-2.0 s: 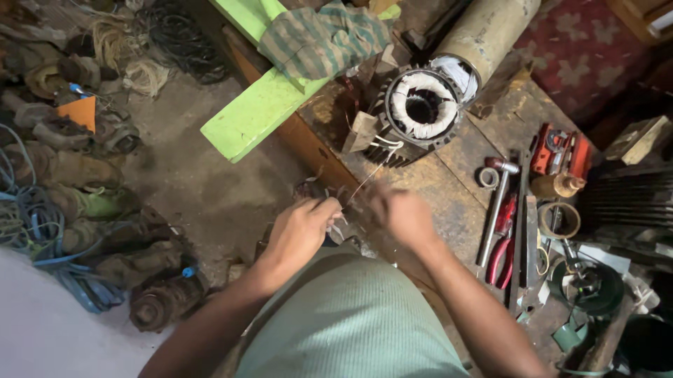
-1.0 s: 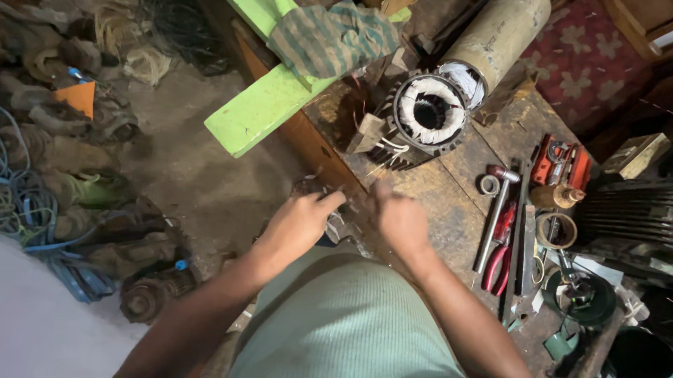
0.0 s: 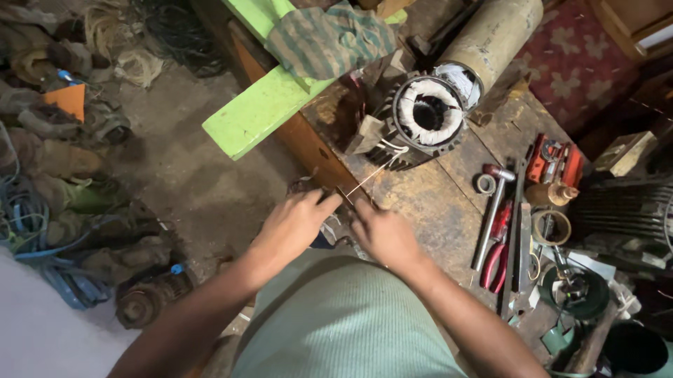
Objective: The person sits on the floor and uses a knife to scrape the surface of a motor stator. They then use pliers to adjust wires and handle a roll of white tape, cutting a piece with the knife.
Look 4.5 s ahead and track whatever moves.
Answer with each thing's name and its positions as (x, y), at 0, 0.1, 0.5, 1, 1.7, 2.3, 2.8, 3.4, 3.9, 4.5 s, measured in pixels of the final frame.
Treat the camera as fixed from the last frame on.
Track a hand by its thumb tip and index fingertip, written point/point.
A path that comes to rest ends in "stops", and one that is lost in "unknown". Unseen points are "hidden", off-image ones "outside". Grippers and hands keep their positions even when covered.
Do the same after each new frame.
flat steel knife blade: (349, 203) (382, 175) (386, 188) (377, 171) (348, 201) (350, 185) (342, 197) (365, 183) (387, 170) hidden
white-sleeved copper lead wires: (373, 173) (373, 169) (384, 156) (376, 165) (373, 170) (381, 164) (378, 167) (374, 169) (369, 158) (378, 160)
left hand: (318, 211)/(335, 195) (321, 215)/(334, 199) (328, 197)/(337, 189) (324, 208)/(334, 196) (321, 206)/(332, 192) (321, 203)/(340, 187) (327, 208)/(332, 201) (323, 207)/(334, 197) (334, 194)/(336, 186) (327, 203)/(333, 192)
right hand: (365, 209)/(372, 197) (368, 203)/(376, 195) (377, 199)/(382, 188) (366, 200)/(373, 191) (362, 209)/(369, 192) (368, 197)/(378, 191) (356, 211)/(361, 194) (363, 208)/(369, 191) (370, 199)/(377, 193) (358, 207)/(363, 197)

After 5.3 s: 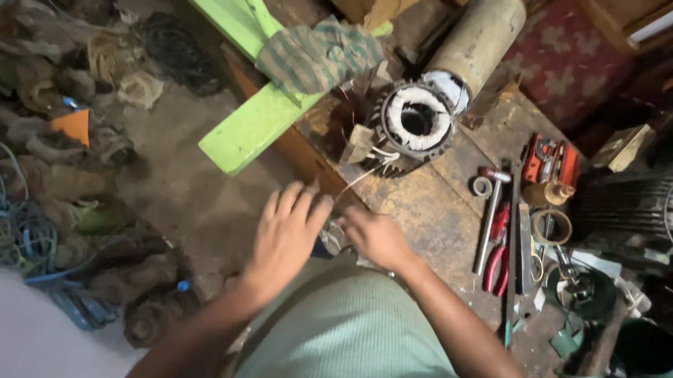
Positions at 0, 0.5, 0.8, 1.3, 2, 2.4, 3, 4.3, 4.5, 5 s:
flat steel knife blade: hidden (374, 200) hidden hidden hidden hidden (368, 181) (390, 177) (374, 190) (339, 220)
white-sleeved copper lead wires: (367, 173) (377, 152) (380, 160) (377, 174) (367, 179) (377, 168) (368, 173) (362, 167) (370, 171) (375, 172)
left hand: (315, 221)/(326, 201) (364, 165)/(360, 151) (372, 166)/(359, 166) (343, 205)/(341, 206) (332, 225)/(324, 225) (345, 225)/(344, 224) (312, 225)/(324, 216) (329, 221)/(341, 212) (308, 220)/(325, 205) (327, 222)/(330, 213)
right hand: (353, 224)/(352, 213) (353, 208)/(356, 193) (349, 253)/(341, 248) (377, 211)/(384, 205) (361, 218)/(363, 205) (369, 212)/(374, 208) (359, 213)/(366, 205) (372, 202)/(380, 197) (358, 208)/(366, 196) (351, 220)/(352, 206)

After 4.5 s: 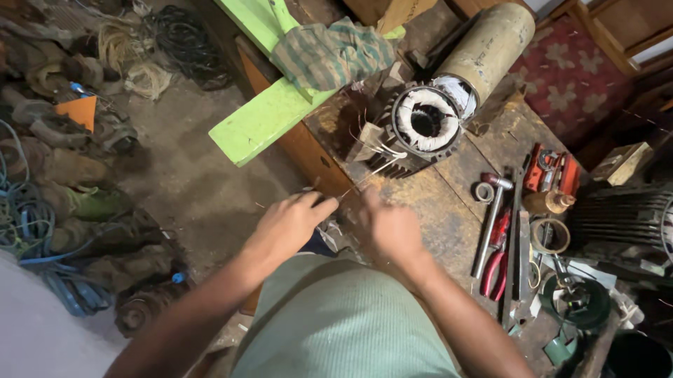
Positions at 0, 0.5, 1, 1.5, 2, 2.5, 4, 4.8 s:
flat steel knife blade: (381, 189) (343, 217) (344, 216) (346, 216) (346, 214) (345, 212) (351, 201) (388, 203)
white-sleeved copper lead wires: (379, 169) (382, 171) (381, 169) (382, 171) (376, 171) (380, 171) (379, 173) (367, 158)
left hand: (314, 214)/(332, 200) (331, 218)/(336, 210) (321, 213)/(331, 205) (334, 212)/(341, 209) (322, 211)/(336, 205) (333, 210)/(335, 203) (322, 212)/(339, 203) (335, 191)/(344, 189)
right hand: (364, 206)/(372, 194) (355, 217)/(357, 203) (361, 209)/(370, 201) (357, 217)/(360, 204) (363, 202)/(372, 199) (353, 214)/(358, 206) (368, 207)/(376, 198) (388, 214)/(398, 208)

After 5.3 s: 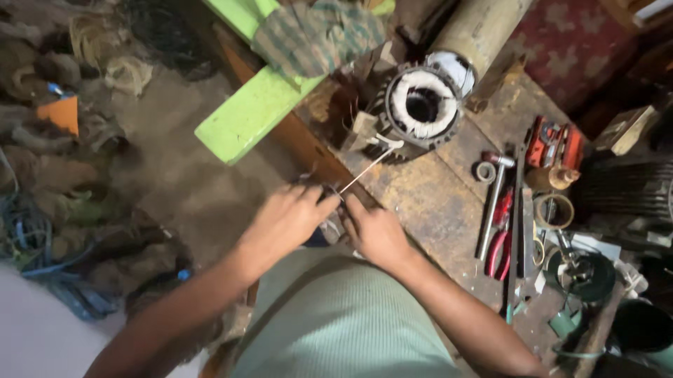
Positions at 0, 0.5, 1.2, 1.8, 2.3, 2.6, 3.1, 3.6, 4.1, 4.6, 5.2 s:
flat steel knife blade: (341, 198) (414, 151) (343, 204) (369, 200) (390, 196) (403, 195) (440, 206) stops
red-handled pliers: (500, 247) (500, 247) (500, 247) (500, 247) (500, 247) (500, 247) (500, 247) (496, 245) (486, 259) (358, 215) (355, 203)
white-sleeved copper lead wires: (369, 168) (362, 148) (373, 160) (367, 161) (366, 160) (369, 165) (369, 165) (383, 143) (364, 160) (369, 161) (371, 157)
left hand: (317, 209)/(327, 199) (336, 195)/(345, 187) (334, 203)/(336, 194) (315, 204)/(324, 195) (310, 206)/(319, 198) (285, 222)/(289, 208) (254, 200)/(241, 176) (373, 160)/(376, 115) (325, 192)/(325, 194) (329, 194)/(331, 192) (324, 192)/(329, 191)
right hand: (354, 204)/(363, 192) (395, 177)/(402, 174) (354, 208)/(358, 193) (352, 200)/(362, 183) (347, 200)/(354, 193) (394, 213)/(399, 205) (482, 258)/(498, 253) (488, 259)/(496, 259) (475, 271)/(477, 250) (363, 242)/(360, 221) (359, 220)/(348, 207)

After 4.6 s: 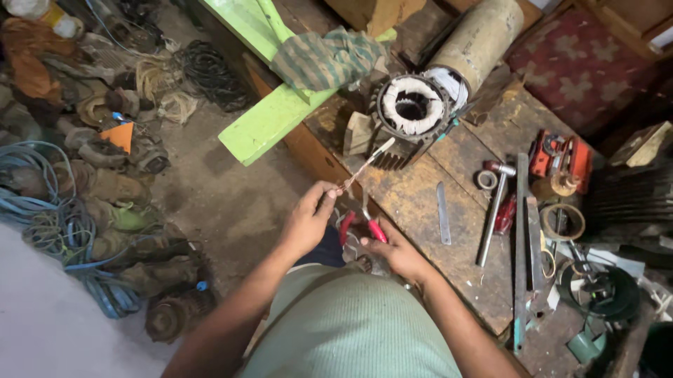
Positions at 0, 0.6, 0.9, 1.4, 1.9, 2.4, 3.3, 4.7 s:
red-handled pliers: (361, 217) (357, 206) (356, 206) (364, 202) (366, 201) (400, 238) (424, 206) (424, 206)
short copper wire ends: (343, 188) (337, 184) (339, 190) (331, 193) (325, 194) (294, 202) (344, 106) (330, 162)
orange-red micrometer case: (562, 159) (562, 159) (562, 159) (562, 159) (562, 159) (562, 159) (562, 159) (542, 167)
left hand: (332, 193)/(335, 193) (327, 191)/(333, 192) (332, 195)/(337, 199) (327, 189)/(330, 188) (333, 223)/(335, 226) (277, 197)/(278, 193) (327, 95)/(326, 95) (315, 164)/(314, 160)
right hand: (366, 245)/(365, 227) (362, 222)/(353, 211) (354, 212)/(348, 216) (353, 213)/(363, 209) (358, 213)/(365, 203) (399, 257)/(407, 241) (494, 226)/(519, 221) (520, 152)/(528, 162)

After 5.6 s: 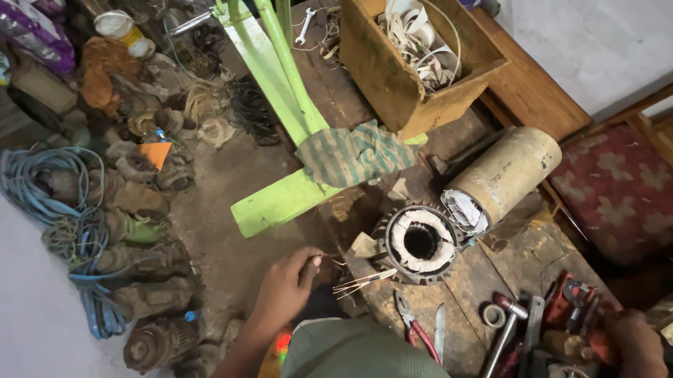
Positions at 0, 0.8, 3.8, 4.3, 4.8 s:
orange-red micrometer case: (578, 312) (586, 317) outside outside outside
right hand: (586, 302)/(614, 312) (597, 303)/(623, 305) outside unknown

